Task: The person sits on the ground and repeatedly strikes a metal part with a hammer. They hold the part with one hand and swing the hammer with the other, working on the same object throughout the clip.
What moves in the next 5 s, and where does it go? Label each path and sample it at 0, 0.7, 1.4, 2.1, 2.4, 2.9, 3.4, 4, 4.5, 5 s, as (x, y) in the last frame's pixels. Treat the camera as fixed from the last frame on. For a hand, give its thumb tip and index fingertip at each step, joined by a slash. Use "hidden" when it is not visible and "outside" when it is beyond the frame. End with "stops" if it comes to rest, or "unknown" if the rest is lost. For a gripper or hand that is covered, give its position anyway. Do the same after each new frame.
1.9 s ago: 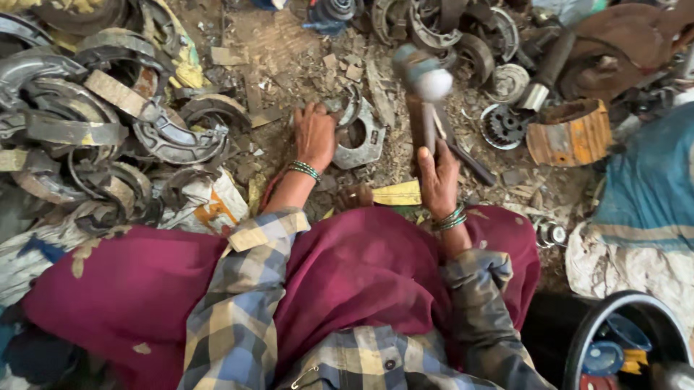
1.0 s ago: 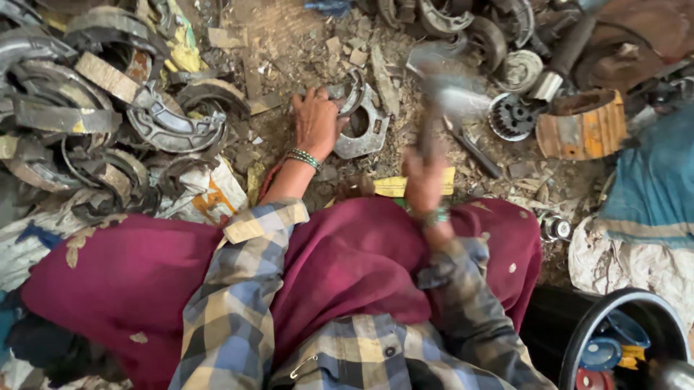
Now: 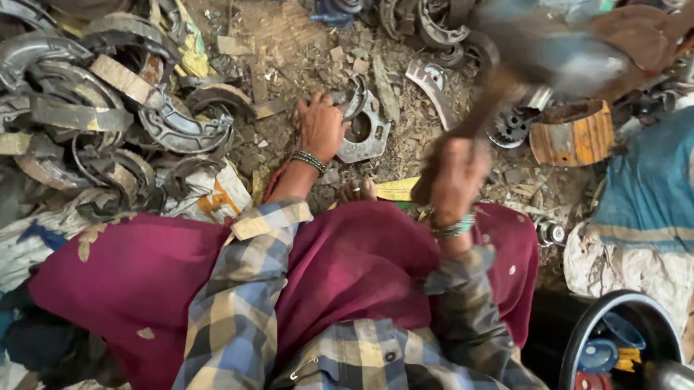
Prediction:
wooden-handled hammer: (515, 74) (582, 88) (604, 115) (604, 96) (594, 138) (381, 111) (568, 111) (598, 100) (437, 98) (385, 114)
curved metal brake shoe: (351, 100) (351, 99) (347, 96) (346, 77) (345, 96) (350, 87) (347, 92) stops
left hand: (349, 125)/(346, 111) (349, 123)/(345, 108) (348, 120)/(342, 107) (348, 106)/(337, 92) (341, 121)/(337, 103) (340, 104)/(336, 96) (343, 116)/(339, 103) (346, 117)/(340, 103) (347, 115)/(343, 107) (339, 115)/(339, 108)
right hand: (458, 139)/(459, 135) (501, 134)/(499, 123) (537, 144)/(564, 122) (511, 151)/(497, 130) (504, 171)/(502, 141) (384, 149)/(392, 146) (460, 145)/(458, 126) (513, 142)/(502, 122) (422, 149)/(417, 155) (380, 150)/(392, 153)

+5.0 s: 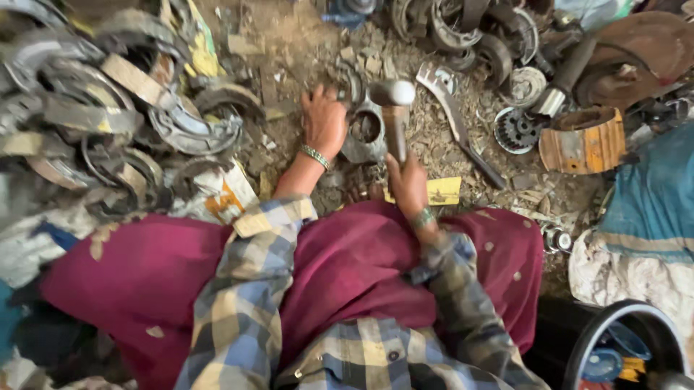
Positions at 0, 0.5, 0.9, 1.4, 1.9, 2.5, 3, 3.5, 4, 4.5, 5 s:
wooden-handled hammer: (394, 115) (604, 150) (412, 122) (599, 126) (596, 107) (414, 125) (412, 123) (406, 123) (405, 123) (548, 112) (418, 105)
curved metal brake shoe: (351, 89) (351, 90) (346, 87) (355, 88) (352, 87) (347, 87) (346, 93) (348, 104) (356, 100) stops
left hand: (347, 115)/(348, 108) (353, 119)/(348, 109) (347, 113)/(347, 104) (351, 118)/(350, 106) (352, 118)/(346, 111) (350, 116)/(346, 107) (353, 83)/(349, 84) (363, 114)/(337, 79) (344, 116)/(347, 111) (353, 125)/(348, 118) (344, 119)/(345, 114)
right hand: (388, 151)/(400, 155) (522, 155)/(512, 134) (405, 162)/(412, 174) (490, 162)/(479, 141) (506, 153)/(519, 138) (404, 165)/(413, 174) (404, 158)/(406, 168) (399, 156)/(403, 166) (395, 158)/(401, 166) (470, 157)/(468, 147) (403, 156)/(406, 157)

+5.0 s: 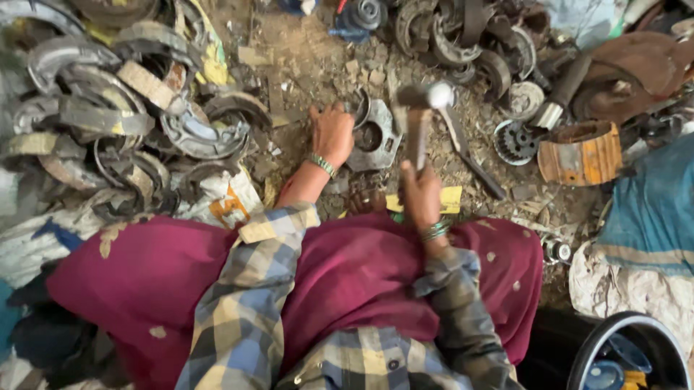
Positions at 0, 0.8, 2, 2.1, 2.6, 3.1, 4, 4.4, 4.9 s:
wooden-handled hammer: (420, 117) (488, 96) (399, 132) (423, 125) (459, 112) (606, 139) (410, 140) (409, 140) (600, 182)
right hand: (405, 166)/(407, 167) (451, 158)/(446, 159) (390, 164)/(404, 163) (411, 174)/(414, 176) (416, 156)/(415, 152) (530, 188)/(520, 160) (403, 177)/(415, 180) (399, 184)/(411, 174) (485, 207)/(493, 176)

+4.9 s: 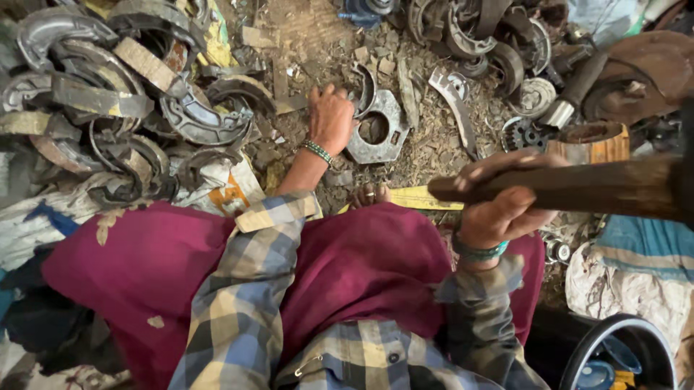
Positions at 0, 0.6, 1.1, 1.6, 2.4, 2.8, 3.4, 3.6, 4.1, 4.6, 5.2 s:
wooden-handled hammer: (618, 184) (563, 110) (416, 139) (441, 130) (389, 130) (562, 130) (456, 124) (486, 147) (488, 169) (483, 166) (452, 150)
curved metal brake shoe: (365, 91) (363, 88) (349, 84) (366, 87) (352, 82) (362, 85) (347, 88) (339, 85) (329, 94) (329, 102) (334, 109)
left hand: (355, 123)/(347, 117) (358, 116)/(354, 111) (350, 103)/(346, 100) (365, 114)/(359, 108) (357, 110)/(353, 103) (355, 110)/(354, 113) (352, 112)/(347, 105) (350, 112)/(344, 101) (338, 99)/(331, 92) (339, 103)/(338, 103) (338, 107)/(338, 103)
right hand: (496, 205)/(506, 172) (490, 163)/(486, 152) (409, 174)/(424, 181) (413, 159)/(416, 155) (397, 164)/(405, 166) (490, 178)/(478, 155) (442, 157)/(432, 166) (465, 149)/(453, 161) (465, 147)/(454, 152) (444, 151)/(459, 155) (422, 151)/(418, 151)

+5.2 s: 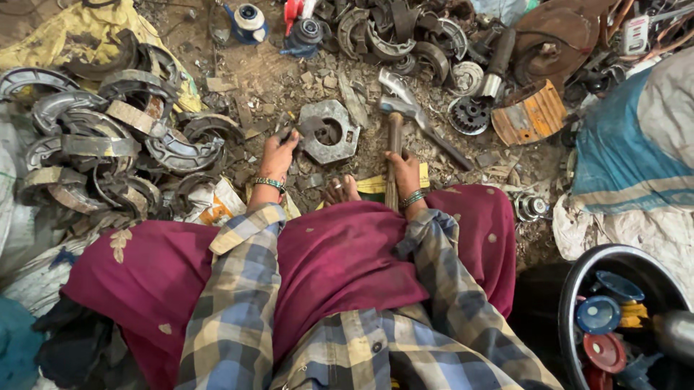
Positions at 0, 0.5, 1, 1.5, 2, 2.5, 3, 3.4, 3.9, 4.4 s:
curved metal brake shoe: (300, 129) (295, 130) (301, 130) (308, 121) (308, 120) (316, 119) (315, 123) (315, 124) (318, 122) (323, 118)
curved metal machete: (423, 121) (423, 121) (429, 116) (428, 118) (429, 119) (452, 79) (349, 146) (334, 130) (341, 132) (385, 67)
left hand: (302, 126)/(303, 124) (289, 123)/(283, 116) (305, 137)/(289, 126) (307, 132)/(289, 118) (312, 135)/(296, 120) (318, 134)/(304, 116) (318, 138)/(306, 118) (320, 137)/(308, 116) (325, 135)/(310, 115) (329, 132)/(317, 111)
right hand: (385, 146)/(384, 148) (392, 151)/(407, 152) (445, 153)/(456, 140) (439, 159)/(460, 147) (444, 155)/(461, 152) (460, 131)/(472, 135) (373, 161)/(365, 181) (368, 166)/(366, 188) (366, 172)/(367, 191) (380, 144)/(385, 144)

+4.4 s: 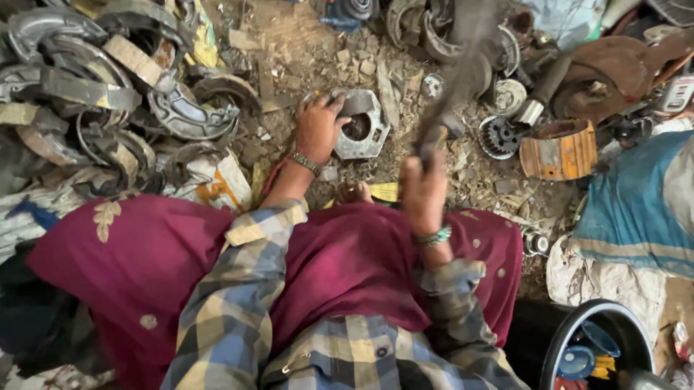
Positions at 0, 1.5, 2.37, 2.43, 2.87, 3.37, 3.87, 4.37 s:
curved metal machete: (455, 81) (453, 84) (453, 79) (532, 73) (399, 84) (385, 105) (547, 96) (593, 163)
left hand: (350, 119)/(342, 93) (357, 117)/(352, 97) (354, 116)/(351, 92) (355, 117)/(349, 93) (356, 114)/(357, 91) (357, 115)/(353, 94) stops
right hand: (408, 152)/(411, 151) (418, 147)/(434, 139) (426, 156)/(430, 152) (457, 151)/(457, 145) (395, 159)/(404, 158) (403, 156)/(413, 151) (436, 151)/(440, 145) (472, 154)/(471, 145)

